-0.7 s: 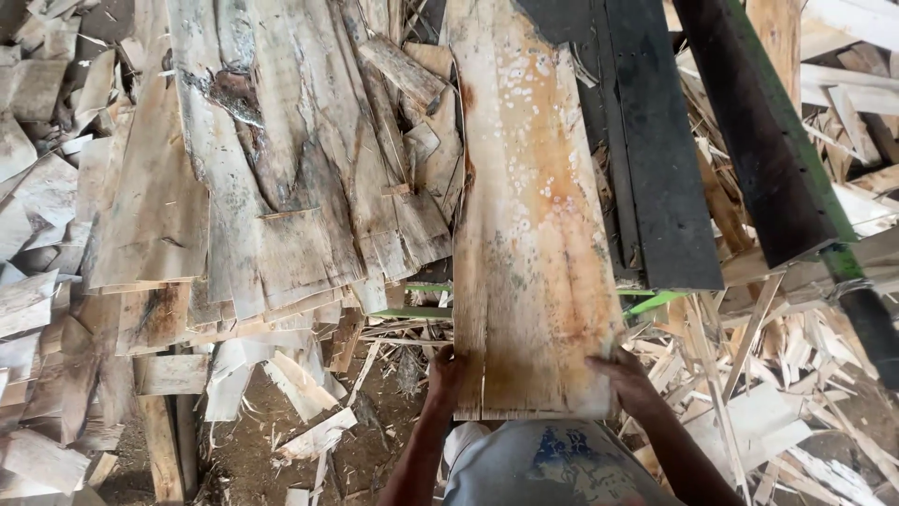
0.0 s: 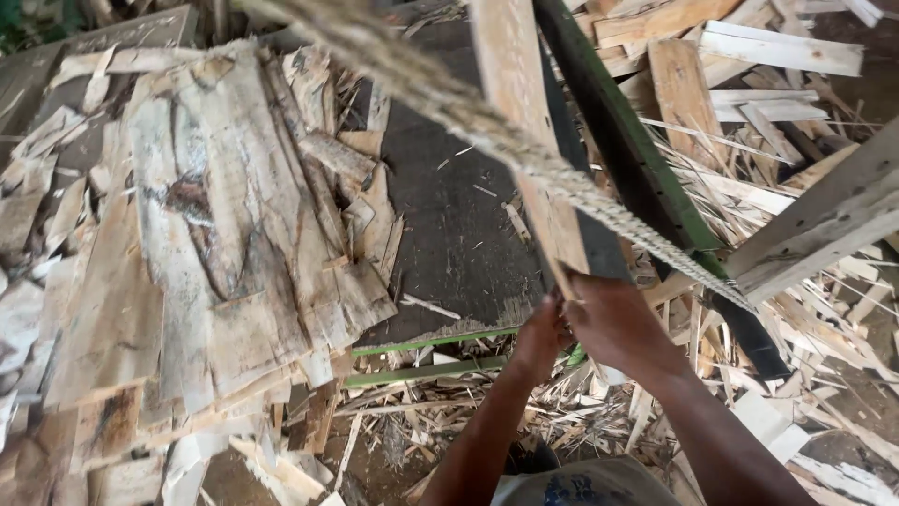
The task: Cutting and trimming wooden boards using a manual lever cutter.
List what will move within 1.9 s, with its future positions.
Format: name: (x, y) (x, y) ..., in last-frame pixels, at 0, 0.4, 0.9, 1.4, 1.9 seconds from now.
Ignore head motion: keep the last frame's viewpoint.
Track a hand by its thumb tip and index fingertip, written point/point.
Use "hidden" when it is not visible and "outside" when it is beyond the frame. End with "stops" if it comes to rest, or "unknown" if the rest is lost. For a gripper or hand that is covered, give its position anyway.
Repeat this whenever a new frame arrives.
thin speckled wood veneer sheet: (531, 148) (538, 238) (547, 218) (557, 208) (554, 218)
left hand: (549, 304)/(559, 294) (487, 322)/(524, 317) (540, 350)/(540, 343) (543, 366)/(553, 359) (534, 354)/(538, 352)
right hand: (573, 305)/(575, 298) (522, 365)/(527, 346) (682, 351)/(675, 329) (696, 353)/(689, 353) (785, 302)/(751, 290)

